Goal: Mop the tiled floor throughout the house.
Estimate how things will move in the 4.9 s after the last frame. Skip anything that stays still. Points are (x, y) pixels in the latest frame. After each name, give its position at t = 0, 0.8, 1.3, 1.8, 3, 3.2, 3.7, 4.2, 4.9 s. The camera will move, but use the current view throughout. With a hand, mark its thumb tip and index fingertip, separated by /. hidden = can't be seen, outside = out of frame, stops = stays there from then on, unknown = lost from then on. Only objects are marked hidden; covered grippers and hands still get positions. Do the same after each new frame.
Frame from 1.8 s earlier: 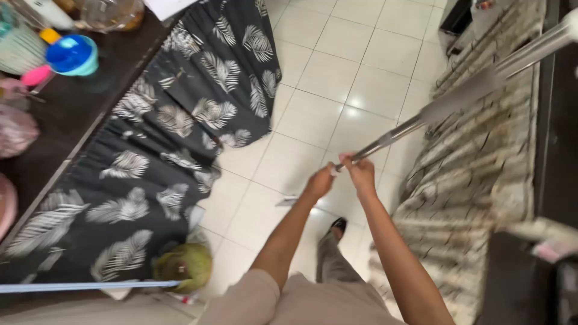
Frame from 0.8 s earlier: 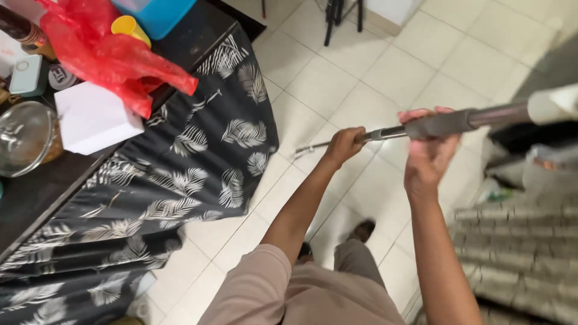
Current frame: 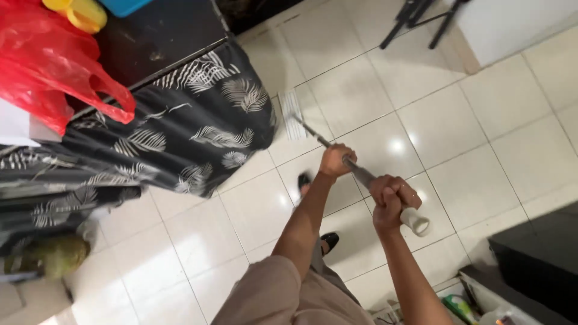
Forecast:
flat mop with metal handle: (346, 161) (288, 9) (305, 27) (334, 21) outside outside outside outside outside
left hand: (355, 153)/(349, 159) (298, 39)/(293, 41) (311, 49)/(304, 52) (338, 36)/(331, 43) (322, 14)/(316, 18) (352, 4)/(346, 7) outside (353, 3)/(347, 6) outside
right hand: (386, 185)/(390, 200) outside (325, 21)/(337, 15) (367, 14)/(373, 11) outside outside outside outside outside

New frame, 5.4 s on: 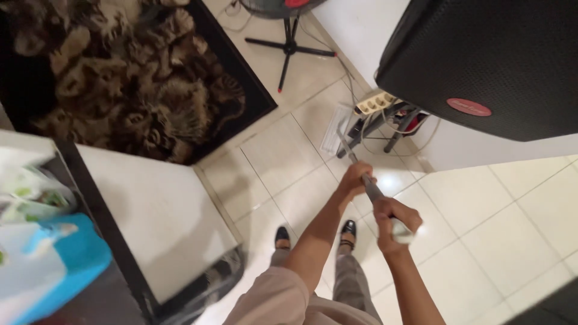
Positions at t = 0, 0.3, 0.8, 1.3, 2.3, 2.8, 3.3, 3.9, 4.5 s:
flat mop with metal handle: (365, 178) (344, 176) (347, 148) (329, 152) (343, 163) (328, 163) (333, 198) (329, 231) (254, 263)
left hand: (375, 177)/(369, 174) (357, 180)/(350, 178) (353, 156)/(349, 152) (337, 159)/(331, 156) (350, 170)/(347, 167) (336, 166)/(333, 163) (337, 201)/(335, 197) (333, 232)/(330, 226) (270, 246)/(264, 248)
right hand: (383, 211)/(384, 216) (352, 216)/(355, 225) (356, 180)/(355, 188) (343, 179)/(342, 187) (342, 201)/(340, 206) (325, 203)/(334, 209) (333, 249)/(332, 255) (348, 282)/(344, 296) (269, 312)/(274, 317)

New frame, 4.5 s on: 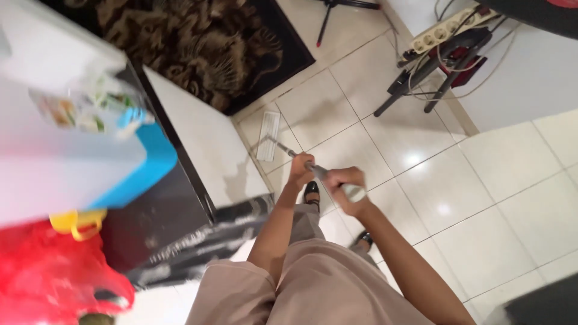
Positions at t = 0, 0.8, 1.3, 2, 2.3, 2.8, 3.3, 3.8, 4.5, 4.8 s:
flat mop with metal handle: (310, 166) (426, 248) (308, 286) (374, 275) (503, 264) (565, 230) (575, 188) (545, 159) (549, 203) (520, 189)
left hand: (316, 166)/(311, 168) (428, 235)/(418, 233) (320, 254)/(316, 257) (368, 250)/(364, 252) (481, 247)/(475, 243) (529, 215)/(521, 215) (531, 188)/(525, 189) (514, 157)/(507, 158) (516, 194)/(510, 195) (488, 193)/(495, 173)
right hand: (337, 184)/(342, 189) (487, 324)/outside outside outside outside outside outside outside outside (569, 262)/outside

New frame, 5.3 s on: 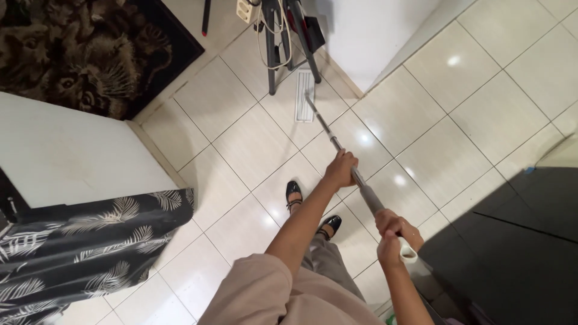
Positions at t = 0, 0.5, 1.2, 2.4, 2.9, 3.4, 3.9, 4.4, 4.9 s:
flat mop with metal handle: (355, 172) (327, 136) (343, 161) (399, 187) (420, 87) (385, 13) (422, 28) (421, 14) (445, 22)
left hand: (358, 180)/(355, 167) (333, 141)/(330, 136) (348, 160)/(345, 151) (400, 183)/(395, 178) (414, 96)/(406, 100) (383, 32)/(373, 35) (407, 55)/(401, 54) (406, 38)/(398, 43) (425, 49)/(422, 42)
right hand: (390, 229)/(389, 239) (341, 185)/(345, 190) (375, 204)/(375, 217) (445, 253)/(451, 260) (487, 120)/(504, 130) (425, 28)/(440, 21) (491, 17)/(501, 14) (491, 3)/outside outside

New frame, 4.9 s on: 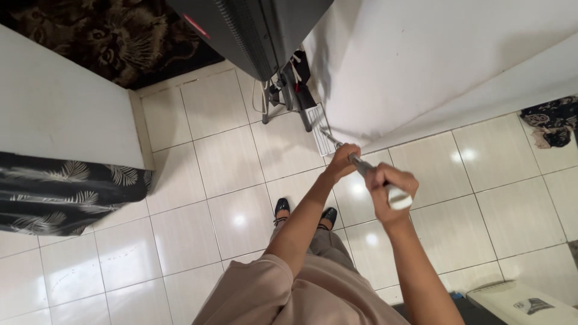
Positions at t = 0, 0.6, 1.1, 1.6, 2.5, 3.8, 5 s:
flat mop with metal handle: (354, 159) (328, 68) (322, 32) (312, 25) (320, 23) (302, 3) (321, 101)
black speaker on tripod stand: (253, 34) (253, 34) outside outside outside outside (207, 14)
left hand: (359, 162)/(357, 156) (205, 48)/(217, 52) outside outside outside outside (346, 138)/(331, 105)
right hand: (379, 183)/(384, 189) outside outside outside outside outside (327, 95)/(336, 109)

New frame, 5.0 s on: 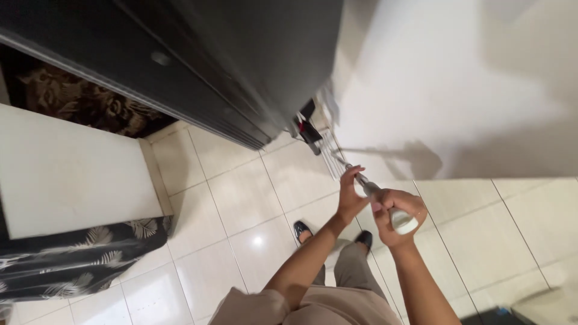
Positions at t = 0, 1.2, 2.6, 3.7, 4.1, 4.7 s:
flat mop with metal handle: (359, 178) (400, 212) (393, 212) (394, 259) outside (370, 311)
left hand: (382, 199)/(361, 166) (394, 198)/(390, 201) (390, 200)/(381, 199) (390, 233)/(383, 235) (404, 300)/(395, 300) (372, 273)/(366, 276)
right hand: (378, 199)/(389, 212) (448, 263)/(452, 274) (433, 265)/(438, 282) outside outside outside

